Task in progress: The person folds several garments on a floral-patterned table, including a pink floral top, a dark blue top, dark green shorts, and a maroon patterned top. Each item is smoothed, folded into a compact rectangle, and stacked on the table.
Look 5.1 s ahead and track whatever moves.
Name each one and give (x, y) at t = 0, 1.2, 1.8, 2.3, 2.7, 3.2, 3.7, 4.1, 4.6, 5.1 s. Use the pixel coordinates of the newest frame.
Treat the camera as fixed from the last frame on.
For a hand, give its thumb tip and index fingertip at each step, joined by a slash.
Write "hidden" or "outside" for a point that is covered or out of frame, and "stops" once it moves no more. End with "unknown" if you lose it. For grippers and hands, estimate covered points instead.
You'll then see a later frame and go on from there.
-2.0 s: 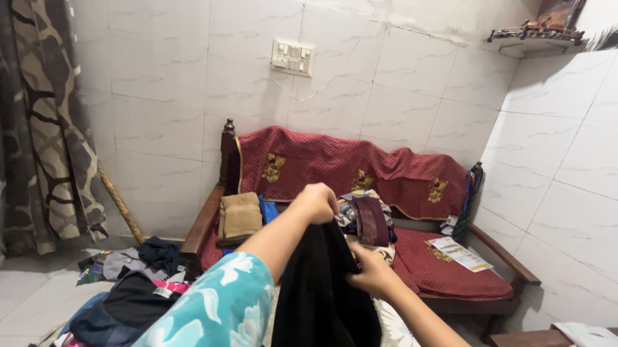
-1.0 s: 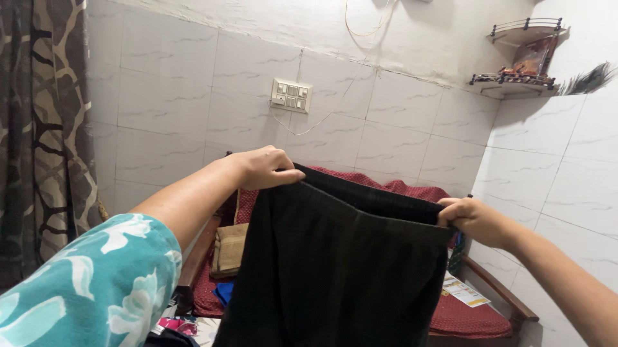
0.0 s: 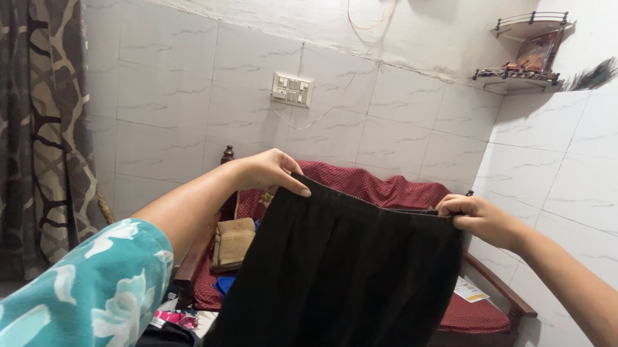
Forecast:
dark green shorts with white stripes: (338, 280) (335, 280) (296, 287) (255, 282) (254, 332) outside outside outside outside outside
left hand: (304, 195)/(300, 188) (291, 193)/(286, 175) (251, 192)/(251, 186) (207, 194)/(209, 187) (261, 235)/(264, 230) outside/(355, 335) outside/(344, 333) outside/(290, 337) outside/(260, 331) (265, 305)/(264, 301)
right hand: (451, 226)/(438, 224) (427, 220)/(421, 216) (360, 236)/(351, 220) (290, 238)/(300, 229) (319, 302)/(316, 314) outside outside outside/(331, 336) (349, 339)/(349, 324) (371, 319)/(373, 313)

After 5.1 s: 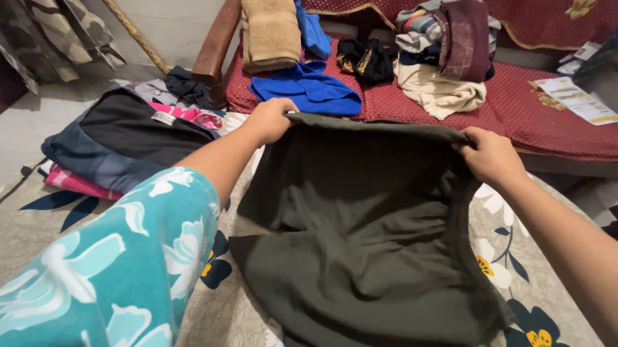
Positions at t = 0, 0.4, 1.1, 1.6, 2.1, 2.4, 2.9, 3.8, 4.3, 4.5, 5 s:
dark green shorts with white stripes: (362, 227) (382, 210) (363, 218) (365, 224) (363, 228) (361, 233) (370, 235) (372, 241) (370, 242) (368, 242) (358, 242)
left hand: (297, 120)/(297, 115) (305, 84)/(300, 87) (296, 115)/(297, 106) (304, 136)/(293, 120) (310, 205)/(282, 209) (284, 239)/(270, 229) (258, 207)/(261, 211) (294, 260)/(293, 260) (281, 327)/(288, 275) (287, 294)/(289, 252) (264, 273)/(233, 283)
right hand: (456, 146)/(459, 139) (496, 117)/(485, 119) (457, 149)/(458, 149) (438, 166)/(455, 161) (438, 231)/(459, 238) (453, 274)/(458, 266) (465, 288)/(464, 282) stops

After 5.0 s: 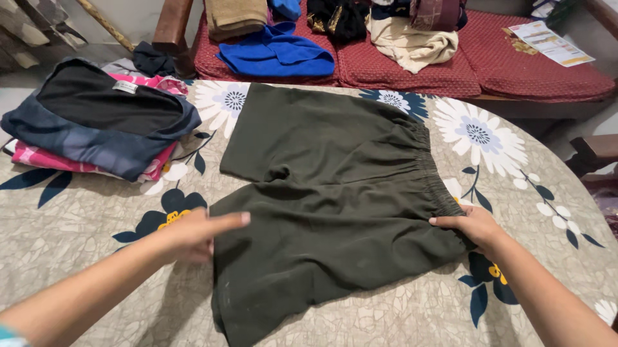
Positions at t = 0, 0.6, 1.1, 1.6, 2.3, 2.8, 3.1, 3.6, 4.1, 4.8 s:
dark green shorts with white stripes: (333, 193) (333, 192) (328, 190) (332, 191) (340, 174) (335, 183) (330, 175) (338, 196) (347, 226) (349, 232)
left hand: (245, 226)/(218, 240) (226, 187)/(218, 186) (227, 183)/(219, 180) (234, 168)/(224, 162) (267, 106)/(259, 96) (275, 112)/(274, 98) (267, 93)/(259, 85) (231, 213)/(232, 204) (232, 289)/(233, 280) (317, 215)/(295, 184)
right hand: (437, 224)/(436, 219) (436, 220)/(435, 218) (435, 221)/(435, 217) (438, 188)/(448, 181) (411, 132)/(417, 114) (406, 139)/(412, 121) (427, 130)/(430, 116) (451, 198)/(445, 183) (478, 253)/(464, 240) (381, 199)/(383, 181)

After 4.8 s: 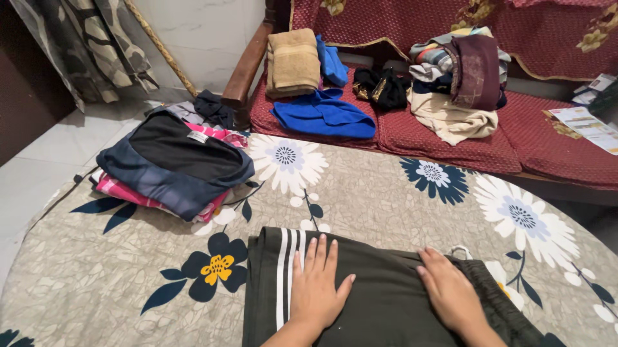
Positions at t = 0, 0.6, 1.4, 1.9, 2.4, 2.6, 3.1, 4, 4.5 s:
dark green shorts with white stripes: (381, 299) (387, 292) (381, 300) (377, 298) (377, 298) (377, 298) (377, 289) (375, 220) (374, 233)
left hand: (352, 277)/(331, 241) (358, 278)/(340, 239) (343, 271)/(332, 241) (351, 267)/(342, 236) (325, 259)/(311, 226) (318, 254)/(302, 220) (288, 228)/(289, 219) (362, 201)/(355, 178) (337, 208)/(328, 185)
right hand: (418, 268)/(420, 248) (437, 241)/(438, 238) (414, 275)/(426, 248) (394, 267)/(407, 238) (406, 271)/(419, 246) (433, 266)/(437, 244) (459, 258)/(460, 245) (366, 200)/(373, 180) (398, 215)/(412, 199)

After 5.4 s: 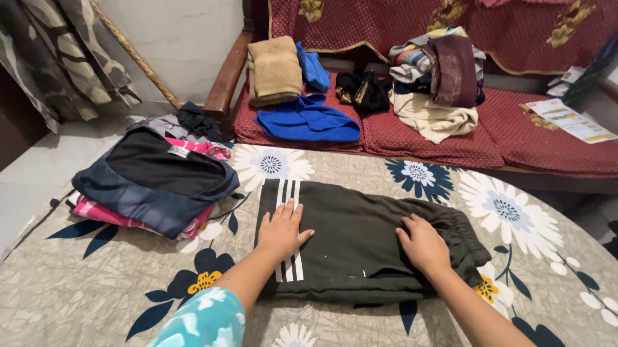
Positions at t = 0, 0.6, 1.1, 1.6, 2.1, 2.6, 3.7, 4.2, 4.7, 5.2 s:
dark green shorts with white stripes: (362, 241) (358, 238) (379, 240) (387, 252) (398, 235) (411, 244) (413, 249) (419, 248) (417, 249) (405, 203)
left hand: (311, 233)/(298, 201) (281, 222)/(261, 219) (311, 227)/(303, 208) (339, 265)/(338, 234) (444, 267)/(451, 256) (484, 296)/(485, 288) (394, 241)/(370, 213) (377, 213)/(361, 192) (384, 216)/(361, 198) (383, 173)/(374, 165)
right hand: (399, 229)/(405, 217) (429, 228)/(438, 211) (303, 198)/(301, 208) (382, 205)/(379, 208) (430, 200)/(428, 197) (452, 211)/(466, 201) (436, 228)/(458, 211) (370, 279)/(372, 269) (366, 310)/(383, 272) (416, 233)/(410, 226)

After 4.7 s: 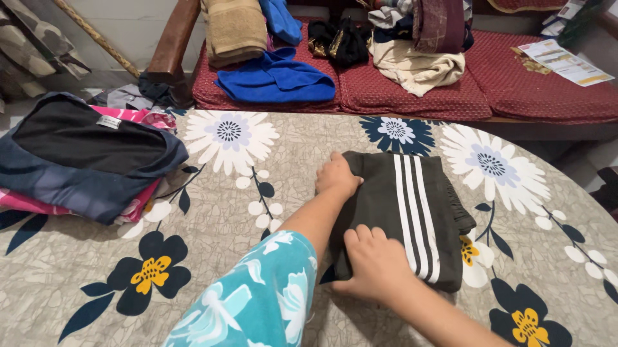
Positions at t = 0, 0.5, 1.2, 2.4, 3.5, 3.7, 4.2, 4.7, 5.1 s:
dark green shorts with white stripes: (398, 214) (383, 166) (332, 225) (339, 224) (340, 227) (342, 229) (338, 207) (333, 208) (333, 208)
left hand: (361, 182)/(336, 163) (357, 133)/(347, 125) (275, 255)/(259, 222) (295, 176)/(290, 171) (302, 186)/(292, 182) (303, 183)/(289, 182) (280, 164)/(267, 160) (341, 213)/(336, 181) (328, 211)/(318, 178)
right hand: (335, 287)/(355, 245) (390, 200)/(384, 192) (390, 294)/(372, 273) (375, 191)/(380, 185) (375, 207)/(381, 189) (387, 215)/(391, 202) (383, 159)/(385, 148) (330, 184)/(329, 162) (349, 192)/(381, 169)

